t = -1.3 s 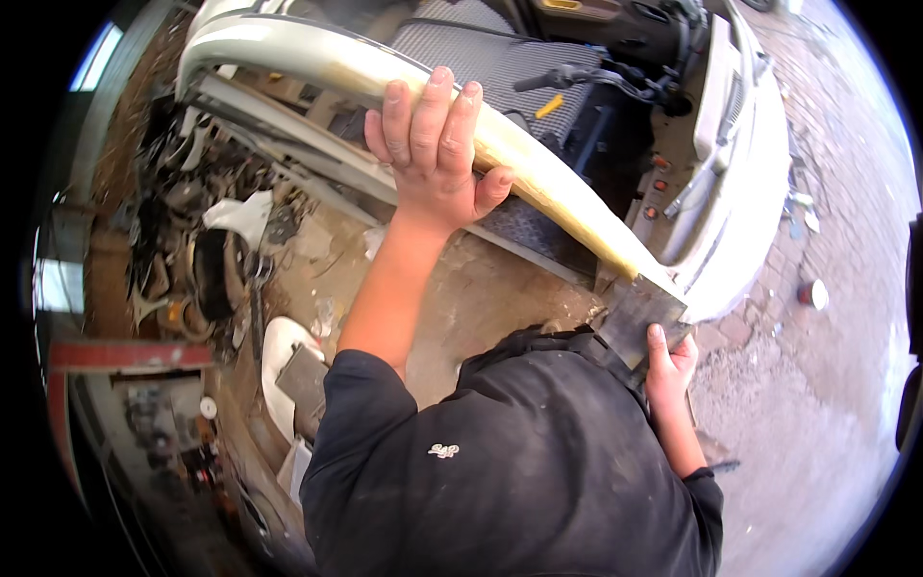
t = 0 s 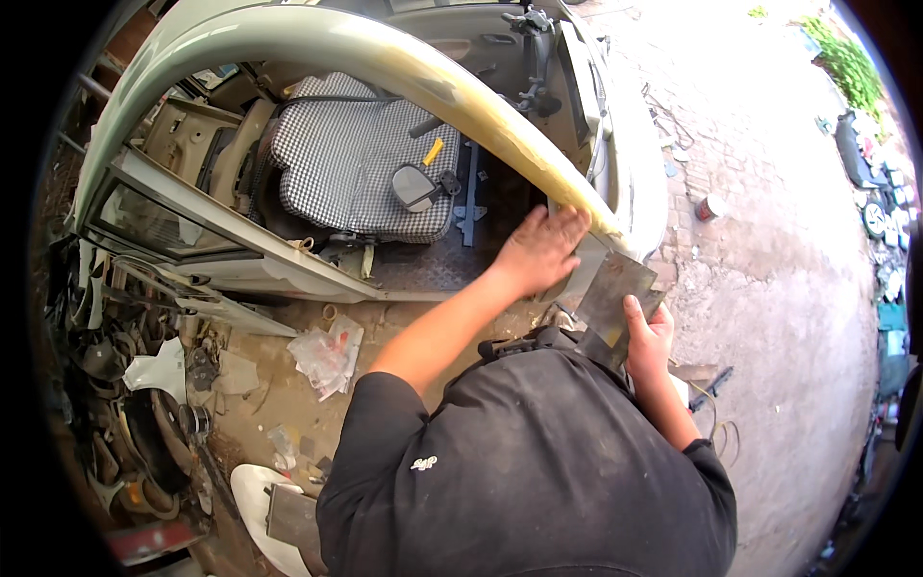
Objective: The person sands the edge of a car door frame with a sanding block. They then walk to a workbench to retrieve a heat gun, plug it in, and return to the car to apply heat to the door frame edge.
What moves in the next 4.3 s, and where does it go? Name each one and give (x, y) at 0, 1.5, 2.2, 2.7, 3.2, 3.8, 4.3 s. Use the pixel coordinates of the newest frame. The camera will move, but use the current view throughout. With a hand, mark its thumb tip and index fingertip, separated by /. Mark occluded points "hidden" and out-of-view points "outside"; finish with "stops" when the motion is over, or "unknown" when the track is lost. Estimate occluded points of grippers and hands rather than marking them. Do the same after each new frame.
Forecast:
rectangular metal scraper plates: (614, 303) (639, 290) (648, 281) (654, 281) (659, 287) (664, 296) (661, 297)
small dark square sanding sheet: hidden (503, 191) (526, 206) (551, 225) (568, 247) (560, 239) (554, 235)
left hand: (576, 261)/(584, 220) (520, 193)/(517, 161) (540, 215)/(537, 179) (566, 236)/(564, 204) (589, 252)/(587, 228) (576, 247)/(576, 222) (563, 242)/(565, 212)
right hand: (629, 299)/(626, 288) (640, 268)/(636, 272) (646, 254)/(644, 265) (651, 261)/(647, 263) (657, 267)/(651, 267) (663, 273)/(659, 278) (660, 274)/(655, 278)

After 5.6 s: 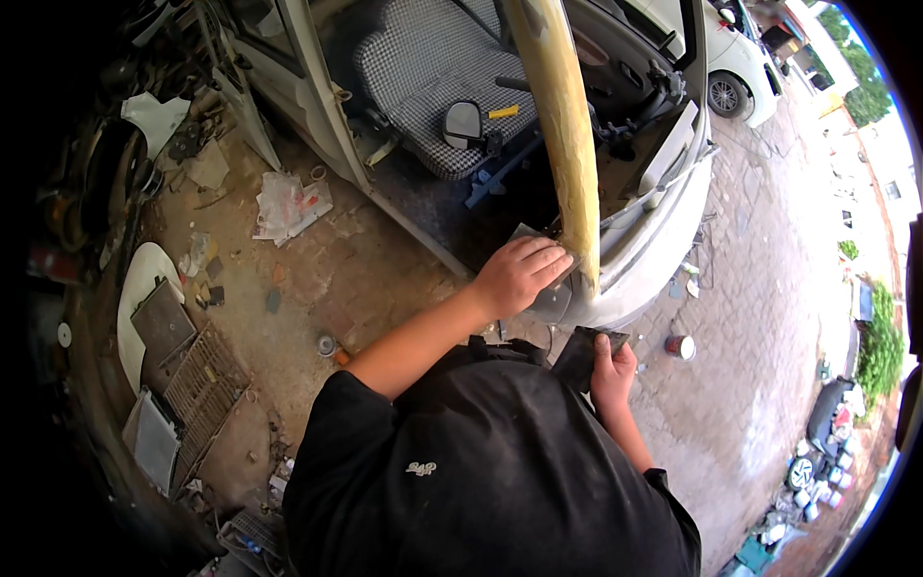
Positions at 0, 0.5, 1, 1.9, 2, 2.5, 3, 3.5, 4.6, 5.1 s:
rectangular metal scraper plates: (586, 358) (587, 360) (584, 360) (588, 358) (586, 356) (582, 352) (582, 354) (580, 335) (567, 359) (551, 357)
small dark square sanding sheet: (539, 255) (553, 264) (555, 273) (541, 246) (544, 264) (557, 253) hidden hidden hidden hidden
left hand: (546, 269)/(566, 253) (563, 281)/(581, 261) (567, 284)/(587, 264) (549, 265)/(572, 247) (553, 278)/(575, 263) (567, 275)/(587, 251) (566, 308)/(576, 297) (563, 291)/(587, 253) (532, 288)/(568, 277) (535, 281)/(570, 265)
right hand: (601, 335)/(596, 345) (602, 342)/(595, 341) (599, 339)/(593, 341) (604, 335)/(597, 338) (603, 335)/(596, 339) (599, 332)/(593, 336) (607, 332)/(598, 337) (586, 331)/(589, 325) (586, 357)/(591, 352) (574, 357)/(579, 353)

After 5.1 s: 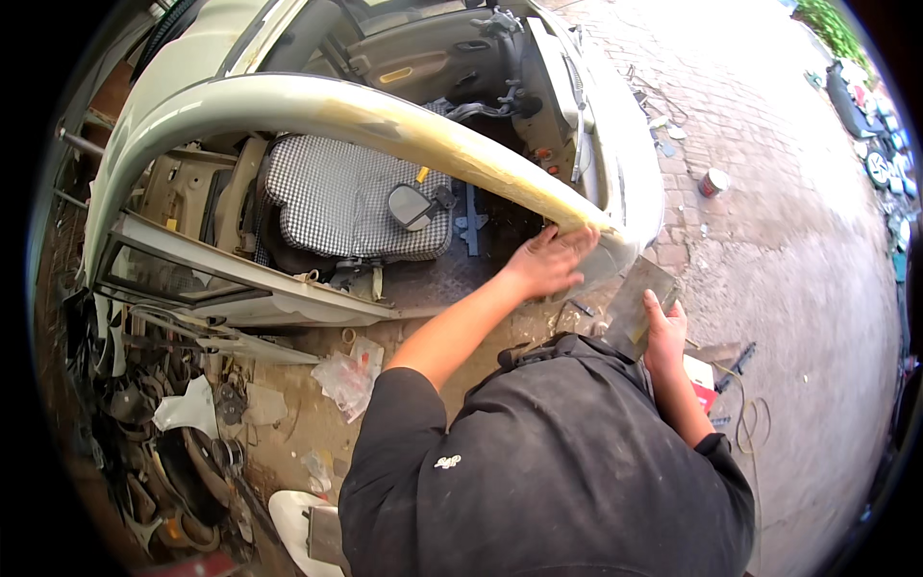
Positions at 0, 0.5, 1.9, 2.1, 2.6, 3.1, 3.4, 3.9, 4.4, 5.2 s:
rectangular metal scraper plates: (635, 309) (636, 319) (679, 267) (690, 268) (701, 265) (691, 262) (678, 273) (667, 279) (673, 267) (661, 270)
left hand: (572, 269)/(582, 234) (576, 251)/(575, 217) (558, 186)/(528, 183) (599, 225)/(580, 216) (603, 224)/(587, 222) (657, 235)/(634, 213) (675, 261)/(672, 254) (662, 264)/(659, 257) (571, 217)/(548, 185) (546, 200)/(486, 185)
right hand: (649, 293)/(650, 285) (654, 306)/(656, 298) (686, 256)/(681, 253) (697, 255)/(691, 253) (707, 250)/(700, 249) (697, 256)/(687, 248) (685, 267)/(679, 248) (687, 245)/(683, 244) (684, 252)/(682, 237) (673, 253)/(669, 238)

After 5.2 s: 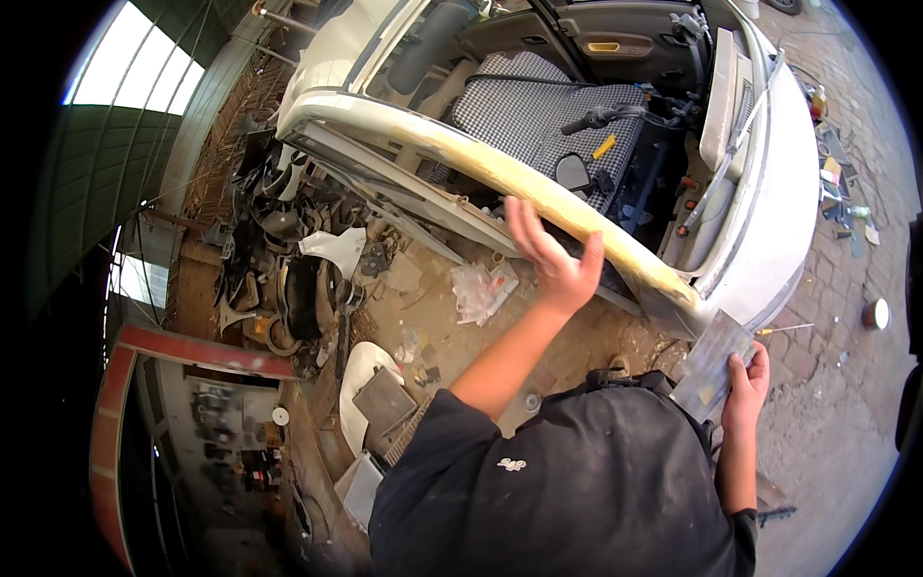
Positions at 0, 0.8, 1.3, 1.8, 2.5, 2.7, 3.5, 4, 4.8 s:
left hand: (596, 235)/(534, 203) (570, 211)/(552, 200) (572, 212)/(551, 198) (594, 233)/(578, 218) (611, 255)/(600, 236) (612, 255)/(603, 237) (606, 254)/(602, 242) (599, 242)/(598, 235) (656, 307)/(661, 264)

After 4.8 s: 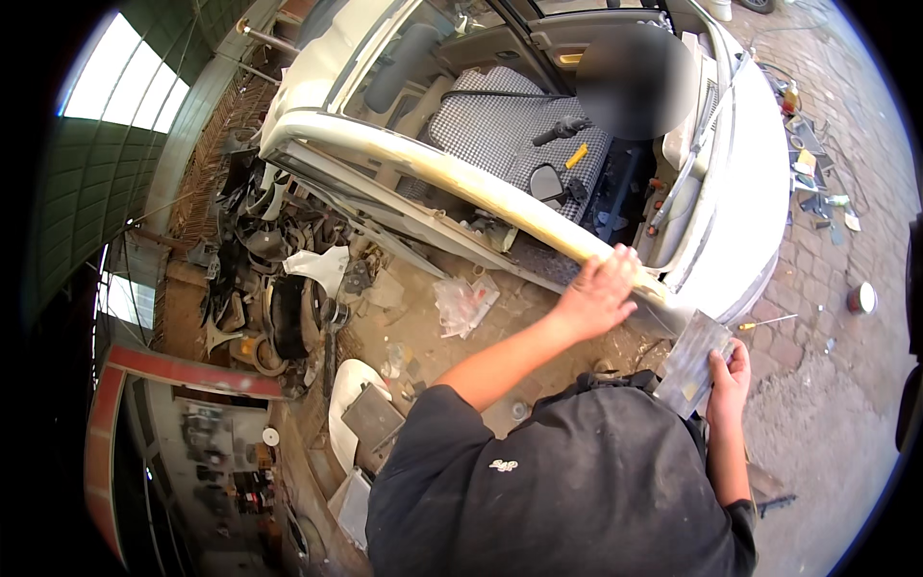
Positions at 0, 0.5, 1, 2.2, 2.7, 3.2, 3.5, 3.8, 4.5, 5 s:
rectangular metal scraper plates: (692, 364) (683, 370) (663, 458) (691, 509) (691, 509) hidden hidden hidden hidden hidden
left hand: (629, 302)/(631, 260) (578, 236)/(570, 201) (628, 403)/(648, 399) (752, 436)/(762, 432) (759, 289)/(751, 285) (908, 338)/(899, 333) (903, 301)/(895, 300) (877, 296)/(873, 300) unknown
right hand: (714, 353)/(723, 338) (714, 371)/(726, 364) (664, 475)/(669, 474) (668, 495)/(663, 493) (723, 489)/(722, 486) (830, 480)/(821, 484) (868, 458)/(859, 467) unknown

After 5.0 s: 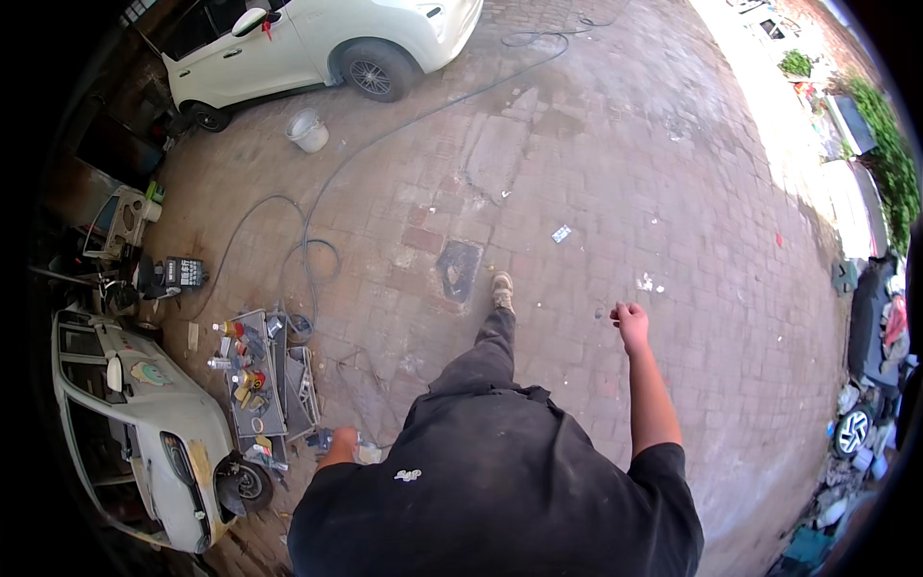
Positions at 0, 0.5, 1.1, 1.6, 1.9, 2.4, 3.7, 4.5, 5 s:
left hand: (357, 436)/(360, 440) (497, 133)/(494, 137) (430, 147)/(427, 155) (490, 16)/(486, 21) (492, 1)/(489, 7) outside/(488, 3) outside outside outside
right hand: (616, 309)/(614, 317) (606, 314)/(607, 322) (585, 67)/(585, 71) (588, 64)/(590, 68) (580, 42)/(581, 45) outside outside outside outside

